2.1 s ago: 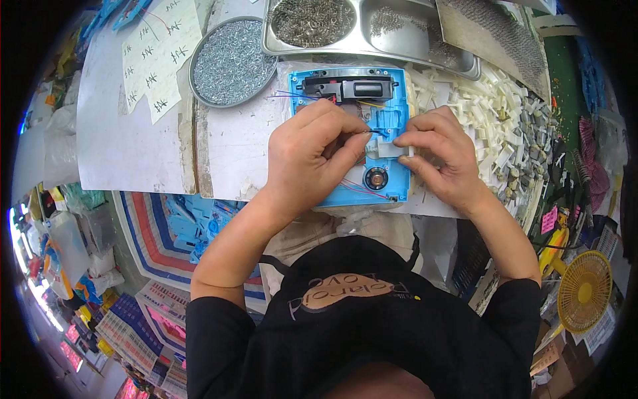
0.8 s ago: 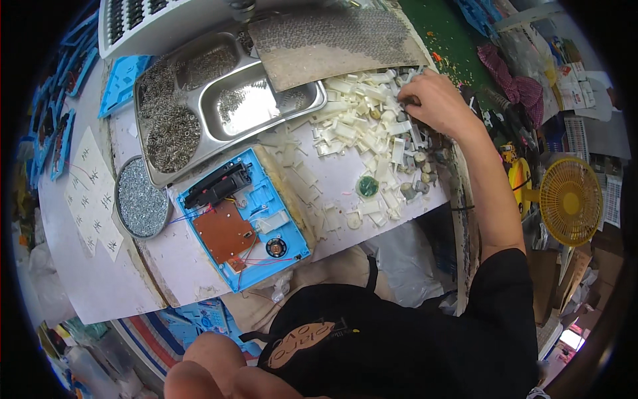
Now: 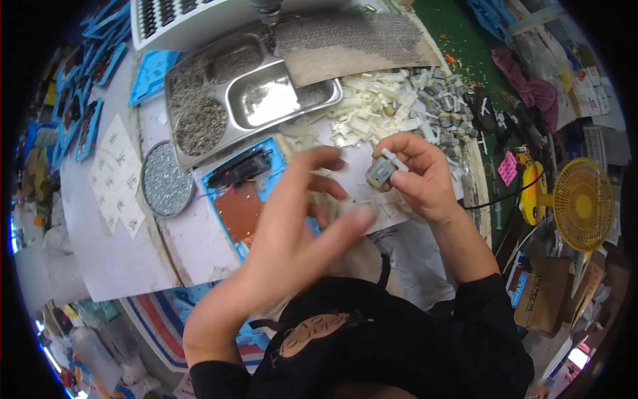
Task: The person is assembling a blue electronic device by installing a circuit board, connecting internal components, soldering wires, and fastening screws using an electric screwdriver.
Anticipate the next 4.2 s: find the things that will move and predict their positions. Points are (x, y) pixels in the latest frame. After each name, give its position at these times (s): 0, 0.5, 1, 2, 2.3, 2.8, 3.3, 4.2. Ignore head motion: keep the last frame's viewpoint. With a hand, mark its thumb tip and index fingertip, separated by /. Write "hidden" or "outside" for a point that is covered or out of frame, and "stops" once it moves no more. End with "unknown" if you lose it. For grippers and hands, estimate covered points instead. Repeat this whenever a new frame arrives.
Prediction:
small silver motor with white plastic part: (382, 171) (430, 188) (442, 185) (376, 178) (323, 222) (322, 227) (319, 245) (315, 235)
left hand: (364, 213)/(346, 180) (395, 116)/(383, 106) (392, 60)/(380, 54) (319, 245)/(316, 231) (319, 244)/(303, 222) (313, 241)/(301, 230) (307, 251)/(300, 243) (301, 244)/(295, 240)
right hand: (396, 179)/(377, 150) (440, 207)/(415, 165) (440, 203)/(431, 161) (382, 197)/(368, 167) (333, 238)/(314, 206) (327, 240)/(319, 213) (331, 250)/(316, 239) (331, 243)/(317, 236)

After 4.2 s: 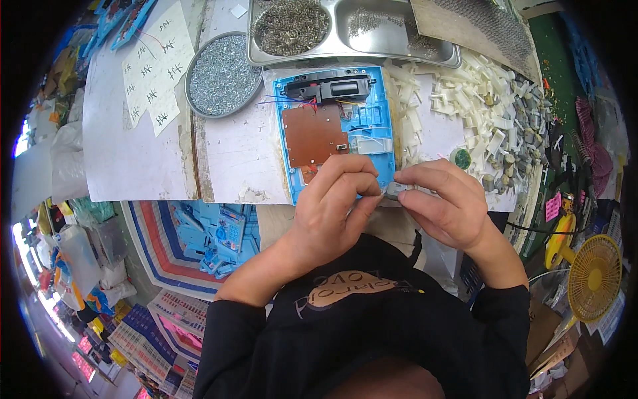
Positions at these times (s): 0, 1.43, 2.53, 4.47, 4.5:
small silver motor with white plastic part: (396, 190) hidden (372, 115) stops
black-handled soldering iron: hidden hidden (577, 214) (448, 179) (449, 179)
left hand: (372, 193)/(373, 186) (361, 123)/(368, 114) (357, 124)/(361, 115) (359, 132)/(359, 124) (359, 132)/(359, 124)
right hand: (408, 204)/(404, 191) (385, 129)/(386, 103) (582, 243)/(580, 218) (435, 189)/(443, 167) (434, 189)/(443, 167)

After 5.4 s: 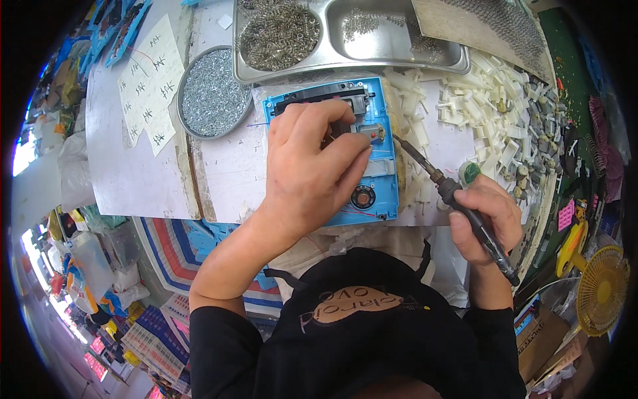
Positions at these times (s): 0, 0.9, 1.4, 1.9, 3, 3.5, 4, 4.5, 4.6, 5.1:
black-handled soldering iron: (464, 204) (467, 200) (463, 198) (455, 192) (460, 195) (473, 195) (471, 193) (411, 131) (388, 114) (362, 110)
thin red and blue wire pair: (264, 123) (264, 123) (264, 123) (264, 123) (264, 123) (285, 124) (307, 126) (330, 129) stops
left hand: (356, 151)/(359, 142) (340, 142)/(346, 132) (364, 140)/(368, 131) (362, 138)/(368, 129) (359, 139)/(366, 131) (315, 131)/(296, 105) (305, 128)/(300, 123) (325, 134)/(320, 126) stops
right hand: (449, 212)/(460, 192) (453, 207)/(466, 185) (448, 204)/(460, 183) (439, 200)/(449, 177) (445, 201)/(456, 181) (457, 201)/(471, 181) (456, 204)/(471, 179) (385, 164)/(392, 108) (366, 148)/(363, 89) (349, 128)/(330, 84)

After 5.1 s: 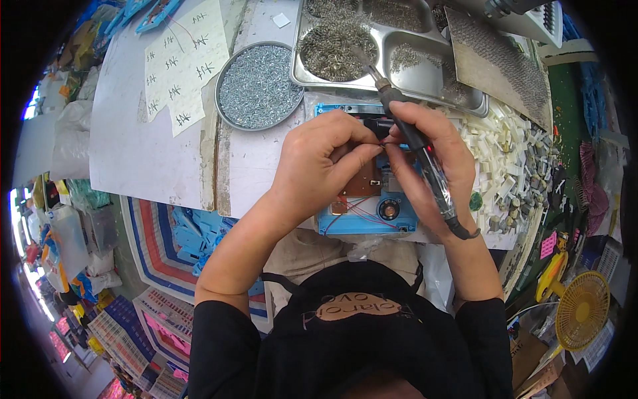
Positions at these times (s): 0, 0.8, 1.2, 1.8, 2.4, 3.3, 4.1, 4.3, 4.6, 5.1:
black-handled soldering iron: (411, 135) (416, 143) (466, 197) (441, 200) (449, 201) (450, 199) (445, 195) (441, 191) stops
thin red and blue wire pair: (384, 144) (374, 145) (369, 140) stops
left hand: (370, 150)/(366, 141) (364, 149)/(360, 142) (361, 144)/(356, 139) (363, 143)/(354, 140) (366, 144)/(355, 141) (359, 144)/(352, 138) (364, 141)/(355, 139) stops
right hand: (391, 148)/(394, 107) (401, 154)/(406, 116) (447, 206)/(468, 180) (427, 203)/(439, 184) (433, 206)/(445, 187) (436, 206)/(449, 185) (432, 199)/(440, 180) (431, 195)/(437, 176) stops

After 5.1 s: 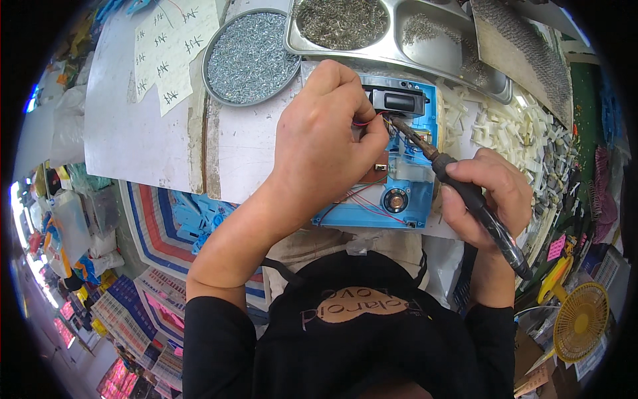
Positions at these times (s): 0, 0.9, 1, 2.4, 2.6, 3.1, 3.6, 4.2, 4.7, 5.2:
black-handled soldering iron: (457, 183) (465, 192) (465, 192) (468, 194) (468, 194) (511, 202) (520, 216) (510, 210) (504, 228) (474, 236)
left hand: (374, 123)/(362, 121) (369, 119)/(361, 119) (370, 119)/(362, 119) (370, 119)/(362, 119) (370, 118)/(362, 118) (379, 153)/(382, 138) (402, 168)/(415, 159) (381, 179)/(402, 177) (388, 179)/(398, 173) (376, 182)/(389, 177)
right hand: (444, 186)/(453, 166) (448, 198)/(463, 175) (447, 196)/(462, 175) (452, 196)/(467, 178) (452, 197)/(468, 179) (496, 209)/(517, 188) (504, 219)/(527, 203) (495, 214)/(515, 194) (489, 234)/(509, 216) (461, 240)/(469, 223)

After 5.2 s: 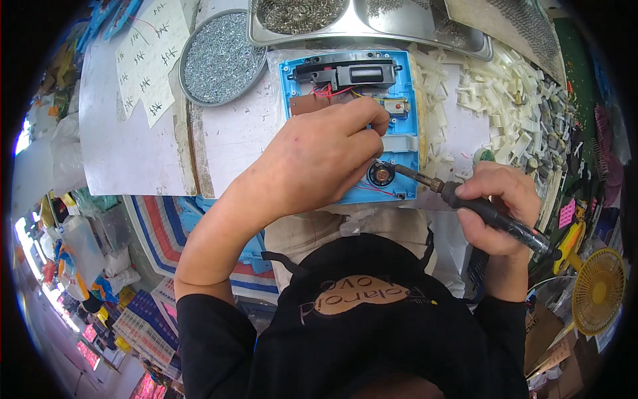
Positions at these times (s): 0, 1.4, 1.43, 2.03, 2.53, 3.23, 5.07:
black-handled soldering iron: (473, 203) (498, 202) (495, 202) (471, 203) (515, 210) (605, 214) hidden
left hand: (362, 159)/(372, 151) (370, 163)/(377, 154) (371, 163)/(377, 154) (368, 162)/(376, 155) (365, 161)/(373, 154) (355, 166)/(364, 153) (377, 133)/(391, 113)
right hand: (459, 210)/(464, 190) (485, 214)/(496, 185) (482, 214)/(493, 186) (458, 212)/(463, 189) (506, 223)/(515, 191) (609, 202)/(609, 200) (420, 100)/(427, 109)

